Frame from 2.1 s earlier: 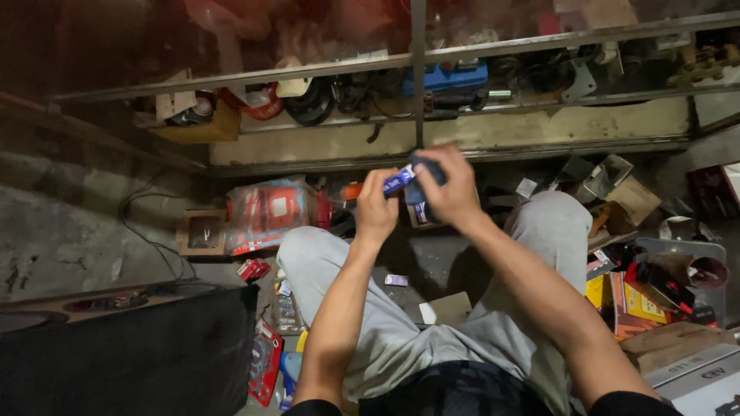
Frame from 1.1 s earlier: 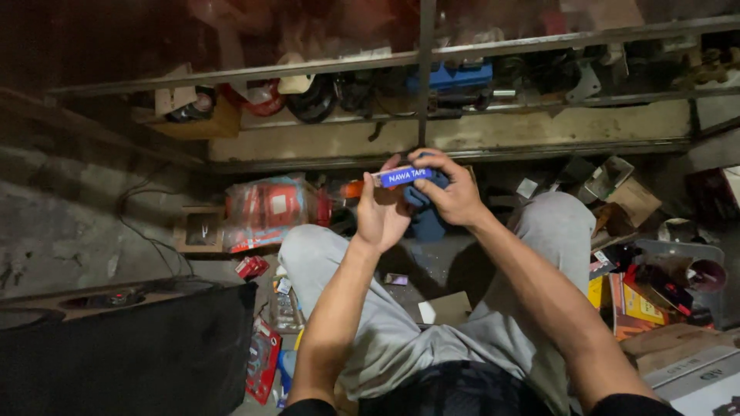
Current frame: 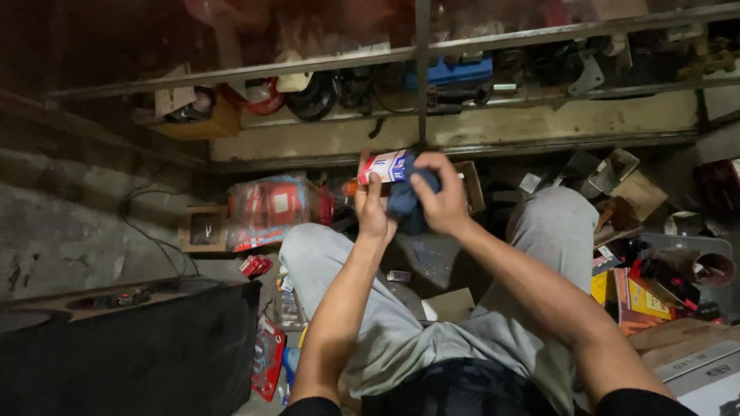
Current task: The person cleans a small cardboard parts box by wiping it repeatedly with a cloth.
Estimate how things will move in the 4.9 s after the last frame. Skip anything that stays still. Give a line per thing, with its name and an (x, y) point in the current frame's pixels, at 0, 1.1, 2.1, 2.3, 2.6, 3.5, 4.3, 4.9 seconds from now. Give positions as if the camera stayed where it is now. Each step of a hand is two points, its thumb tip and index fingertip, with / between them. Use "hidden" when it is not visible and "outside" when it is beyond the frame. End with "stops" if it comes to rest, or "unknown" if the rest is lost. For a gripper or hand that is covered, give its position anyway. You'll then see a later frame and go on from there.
small red, white and blue tape box: (384, 168) (377, 162) (374, 158) (373, 159) stops
dark blue cloth: (412, 190) (427, 164) (398, 186) (397, 185) (396, 187) (402, 184) (405, 187) (398, 192)
left hand: (372, 173)/(369, 150) (355, 173)/(361, 144) (354, 166)/(357, 148) (354, 166)/(358, 148) (353, 170)/(355, 151) (339, 174)/(349, 150) (345, 173)/(353, 144) (365, 176)/(353, 155)
right hand: (417, 175)/(422, 163) (431, 149)/(440, 137) (398, 173)/(405, 159) (401, 168)/(409, 158) (396, 173)/(405, 158) (397, 179)/(407, 166) (404, 162)/(410, 148) (403, 173)/(408, 163)

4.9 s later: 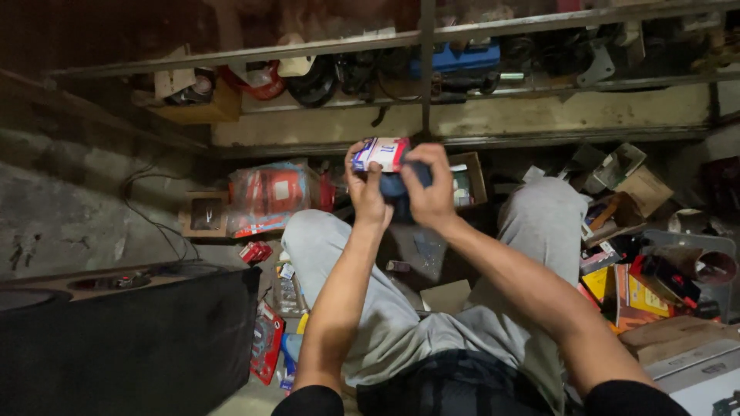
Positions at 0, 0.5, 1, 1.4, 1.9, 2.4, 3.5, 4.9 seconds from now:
small red, white and blue tape box: (379, 155) (393, 162) (374, 169) (388, 179) (392, 180) (396, 177) (386, 175) (398, 196)
dark blue cloth: (402, 184) (448, 158) (409, 162) (405, 160) (413, 163) (422, 163) (406, 161) (416, 177)
left hand: (369, 166)/(359, 145) (368, 165)/(377, 139) (346, 163)/(373, 138) (368, 169)/(388, 144) (374, 172)/(390, 147) (376, 173)/(390, 143) (368, 171)/(380, 142) (397, 186)/(419, 187)
right hand: (408, 164)/(414, 154) (473, 124)/(474, 115) (394, 175)/(397, 157) (396, 176)/(399, 157) (401, 162)/(408, 152) (408, 153)/(415, 146) (396, 166)/(399, 152) (419, 154)/(422, 139)

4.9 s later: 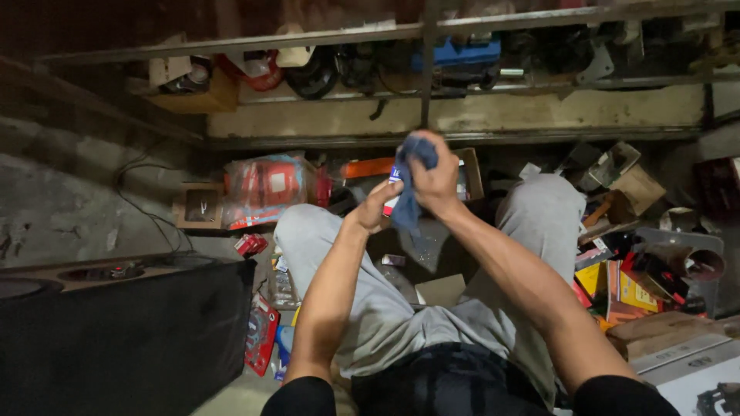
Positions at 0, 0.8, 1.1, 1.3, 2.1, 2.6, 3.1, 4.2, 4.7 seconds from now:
small red, white and blue tape box: (393, 191) (376, 181) (373, 173) (377, 178) (389, 173) (379, 169) (384, 156) (396, 183) (365, 164)
dark blue cloth: (412, 171) (393, 157) (389, 176) (399, 164) (422, 157) (389, 182) (398, 169) (418, 165) (387, 190)
left hand: (393, 180)/(414, 182) (362, 163)/(387, 143) (352, 160)/(383, 136) (356, 158)/(378, 133) (354, 161)/(395, 153) (352, 161)/(400, 165) (370, 170)/(387, 142) (415, 214)/(379, 141) (333, 165)/(363, 140)
right hand: (415, 148)/(418, 133) (403, 185)/(395, 139) (383, 188)/(386, 160) (387, 177)/(387, 156) (412, 155)/(418, 132) (384, 185)/(387, 169) (392, 169)/(394, 152) (404, 162)/(413, 149) (380, 187)/(381, 172)

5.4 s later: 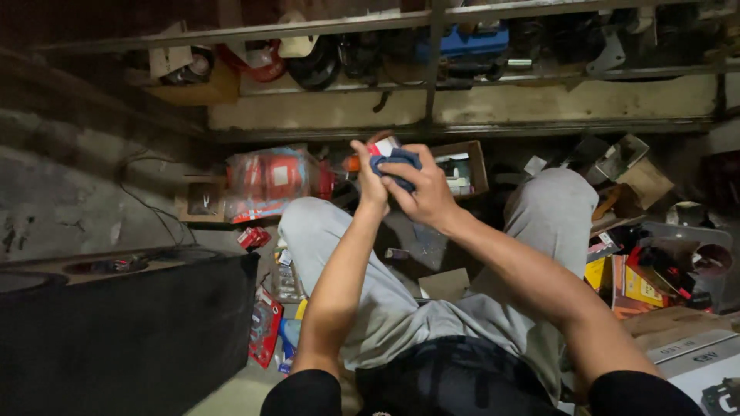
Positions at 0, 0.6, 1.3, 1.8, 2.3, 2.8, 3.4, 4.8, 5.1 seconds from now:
small red, white and blue tape box: (383, 151) (377, 160) (396, 173) (357, 153) (361, 154) (398, 186) (389, 175) (400, 158) (405, 159)
dark blue cloth: (397, 166) (403, 168) (421, 157) (401, 164) (403, 154) (409, 158) (415, 168) (431, 166) (451, 142)
left hand: (354, 146)/(391, 138) (357, 144)/(364, 143) (389, 151)/(392, 145) (320, 142)/(358, 134) (328, 141)/(365, 138) (374, 150)/(414, 150) (361, 142)/(406, 151) (382, 148)/(397, 133) (386, 146)/(417, 137)
right hand: (391, 176)/(391, 160) (394, 186)/(392, 169) (415, 135)/(416, 126) (393, 183)/(388, 164) (401, 168)/(393, 152) (399, 175)/(396, 141) (396, 178)/(397, 151) (435, 135)/(442, 121) (478, 117)/(490, 98)

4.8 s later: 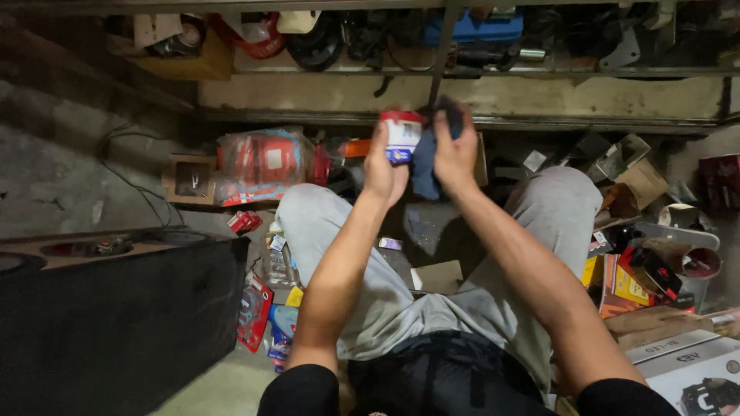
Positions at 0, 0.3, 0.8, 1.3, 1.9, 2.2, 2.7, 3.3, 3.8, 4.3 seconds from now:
small red, white and blue tape box: (401, 135) (407, 136) (392, 132) (412, 146) (404, 140) (388, 132) (412, 144) (407, 137) (380, 132) (409, 138)
dark blue cloth: (434, 146) (457, 121) (417, 120) (431, 106) (477, 80) (432, 117) (442, 115) (435, 112) (400, 138) (451, 113)
left hand: (383, 124)/(400, 108) (388, 122)/(421, 114) (380, 119)/(409, 111) (386, 125)/(425, 125) (397, 142)/(410, 109) (379, 127)/(392, 97) (428, 168)/(408, 105) (391, 132)/(414, 111) (367, 122)/(404, 115) (414, 131)/(404, 103)
right hand: (441, 112)/(448, 98) (487, 96)/(501, 76) (401, 138)/(411, 108) (417, 115)/(439, 82) (456, 87)/(481, 66) (417, 131)/(435, 95) (425, 121)/(447, 89) (417, 122)/(439, 90) (390, 152)/(404, 118) (432, 120)/(462, 93)

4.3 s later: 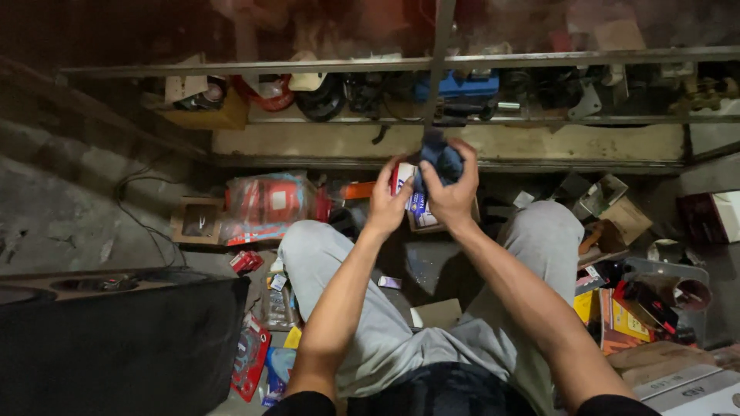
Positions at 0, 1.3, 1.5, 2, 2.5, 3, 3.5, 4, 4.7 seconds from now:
small red, white and blue tape box: (404, 184) (396, 192) (381, 178) (388, 186) (404, 199) (392, 185) (398, 196) (396, 181) (404, 177)
dark blue cloth: (439, 161) (412, 175) (401, 187) (422, 172) (416, 173) (418, 180) (416, 192) (413, 192) (407, 182)
left hand: (408, 177)/(398, 154) (371, 175)/(386, 157) (361, 173)/(380, 152) (392, 176)/(383, 162) (373, 173)/(399, 157) (362, 162)/(375, 160) (366, 176)/(389, 155) (373, 156)/(407, 146) (382, 160)/(416, 149)
right hand: (422, 167)/(447, 144) (397, 186)/(406, 161) (386, 209)/(392, 174) (409, 181)/(417, 160) (411, 179)/(411, 159) (409, 173)/(414, 159) (423, 170)/(407, 167) (406, 225)/(397, 166) (403, 210)/(376, 148)

